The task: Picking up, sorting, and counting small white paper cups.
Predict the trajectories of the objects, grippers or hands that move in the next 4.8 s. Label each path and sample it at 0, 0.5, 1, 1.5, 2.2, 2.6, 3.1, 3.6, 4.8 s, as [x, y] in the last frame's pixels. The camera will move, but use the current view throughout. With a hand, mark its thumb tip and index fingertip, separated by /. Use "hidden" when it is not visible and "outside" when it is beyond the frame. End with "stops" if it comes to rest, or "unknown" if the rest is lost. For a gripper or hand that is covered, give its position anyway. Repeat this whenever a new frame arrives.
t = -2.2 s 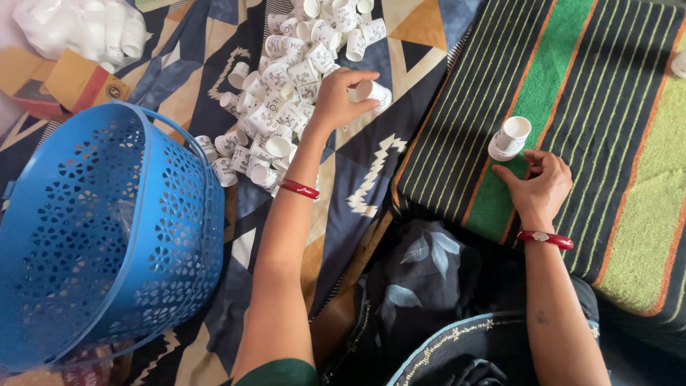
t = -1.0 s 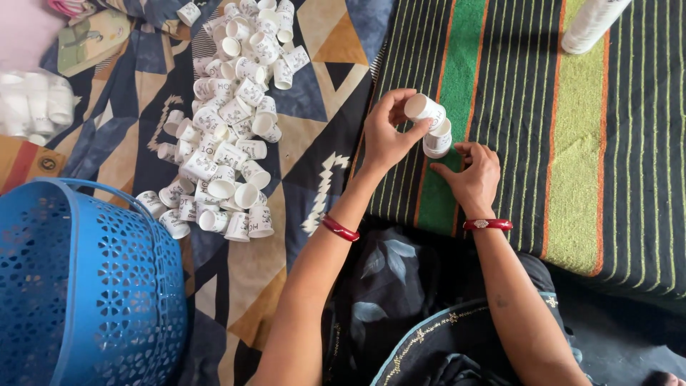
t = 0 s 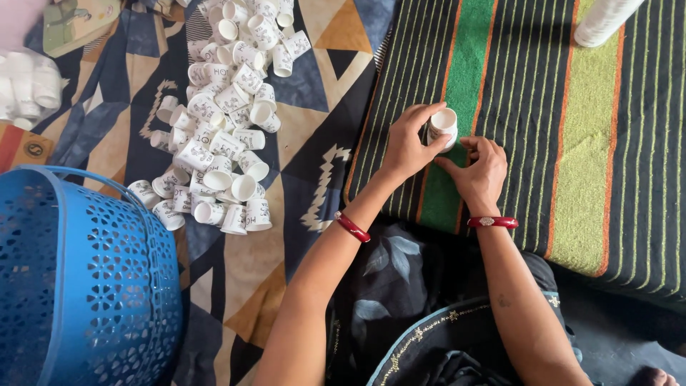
white printed paper cup: hidden hidden hidden hidden [409, 88] [443, 108] [443, 120] stops
left hand: [448, 134]/[443, 101] [347, 111]/[337, 90] [285, 110]/[281, 102] [278, 106]/[278, 104] [417, 101]/[402, 82] [448, 122]/[434, 97] [447, 135]/[435, 110] [409, 128]/[394, 101] [258, 128]/[261, 125]

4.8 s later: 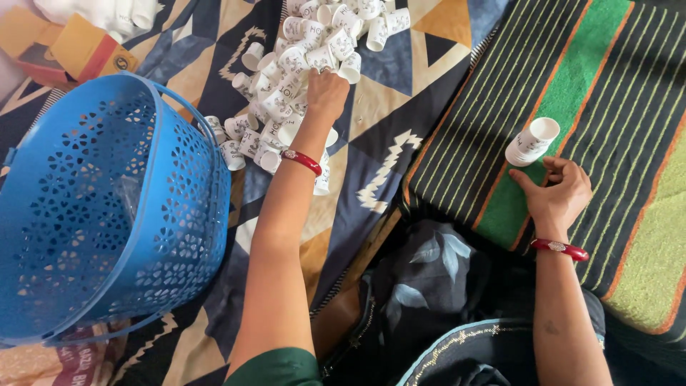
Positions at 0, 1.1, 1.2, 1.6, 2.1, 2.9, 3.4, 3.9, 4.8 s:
white printed paper cup: hidden [539, 89] [552, 95] [558, 107] [553, 124] [543, 130] stops
left hand: [335, 95]/[337, 93] [531, 107]/[531, 66] [546, 112]/[547, 71] [555, 122]/[556, 83] [551, 138]/[556, 103] [447, 72]/[432, 54] [362, 75]/[344, 55] [361, 80]/[345, 60] [522, 98]/[508, 68]

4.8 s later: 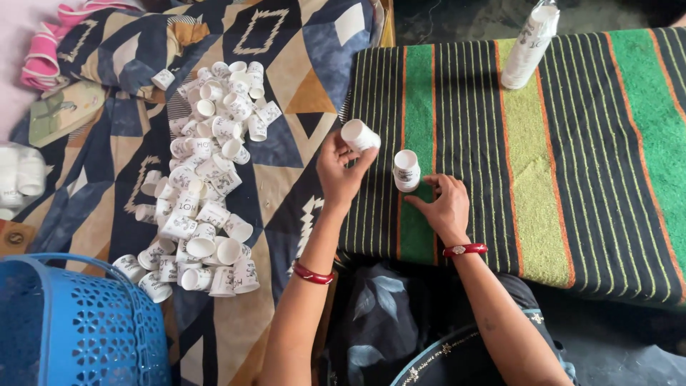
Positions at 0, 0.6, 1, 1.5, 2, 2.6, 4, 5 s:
white printed paper cup: [360, 136] [393, 148] [399, 154] [404, 158] [404, 161] stops
left hand: [373, 148]/[353, 130] [403, 162]/[384, 138] [409, 170]/[389, 144] [410, 176]/[393, 153] [409, 178]/[395, 155] [278, 155]/[256, 142] [254, 150]/[251, 146] [390, 147]/[373, 124]

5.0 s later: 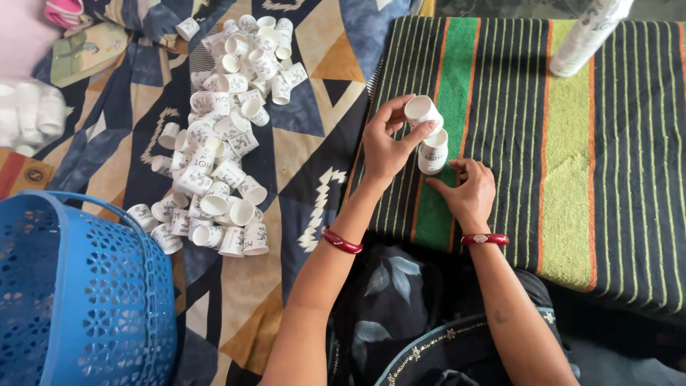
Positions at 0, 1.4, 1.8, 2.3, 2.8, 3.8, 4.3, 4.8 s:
white printed paper cup: [423, 115] [435, 130] [432, 135] [432, 142] [430, 142] stops
left hand: [431, 125]/[415, 98] [441, 141]/[430, 111] [440, 145]/[429, 117] [439, 151]/[428, 125] [438, 152]/[427, 128] [357, 179]/[344, 163] [256, 227]/[235, 230] [268, 236]/[250, 236]

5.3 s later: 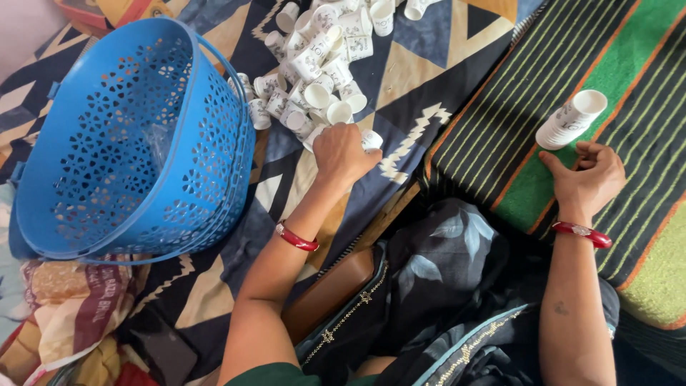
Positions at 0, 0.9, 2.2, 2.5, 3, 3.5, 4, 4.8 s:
white printed paper cup: [369, 140] [605, 14] [580, 101] stops
white printed paper cup: [340, 114] [340, 114] [340, 114] [340, 114] [340, 114] hidden hidden [444, 43]
left hand: [376, 151]/[355, 144] [611, 32]/[587, 0] [579, 118]/[573, 86] [574, 118]/[566, 88] [516, 74]/[498, 55] [366, 100]/[339, 86] [357, 104]/[343, 98] [450, 57]/[424, 45]

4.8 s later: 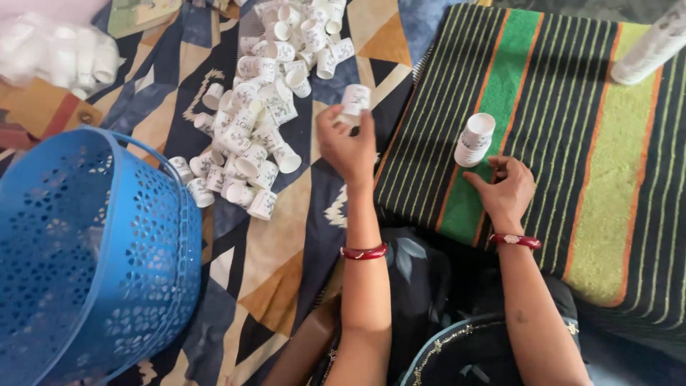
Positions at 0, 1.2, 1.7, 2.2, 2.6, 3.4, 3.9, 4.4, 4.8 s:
white printed paper cup: [355, 103] [479, 124] [478, 129] [480, 129] [475, 130] stops
white printed paper cup: [286, 158] [286, 158] [286, 158] [286, 158] [286, 158] hidden hidden [300, 141] [312, 137]
left hand: [365, 113]/[340, 107] [485, 140]/[469, 109] [484, 144]/[471, 114] [484, 145]/[469, 118] [441, 115]/[413, 95] [299, 154]/[272, 146] [292, 154]/[274, 147] [314, 148]/[286, 137] [324, 142]/[293, 134]

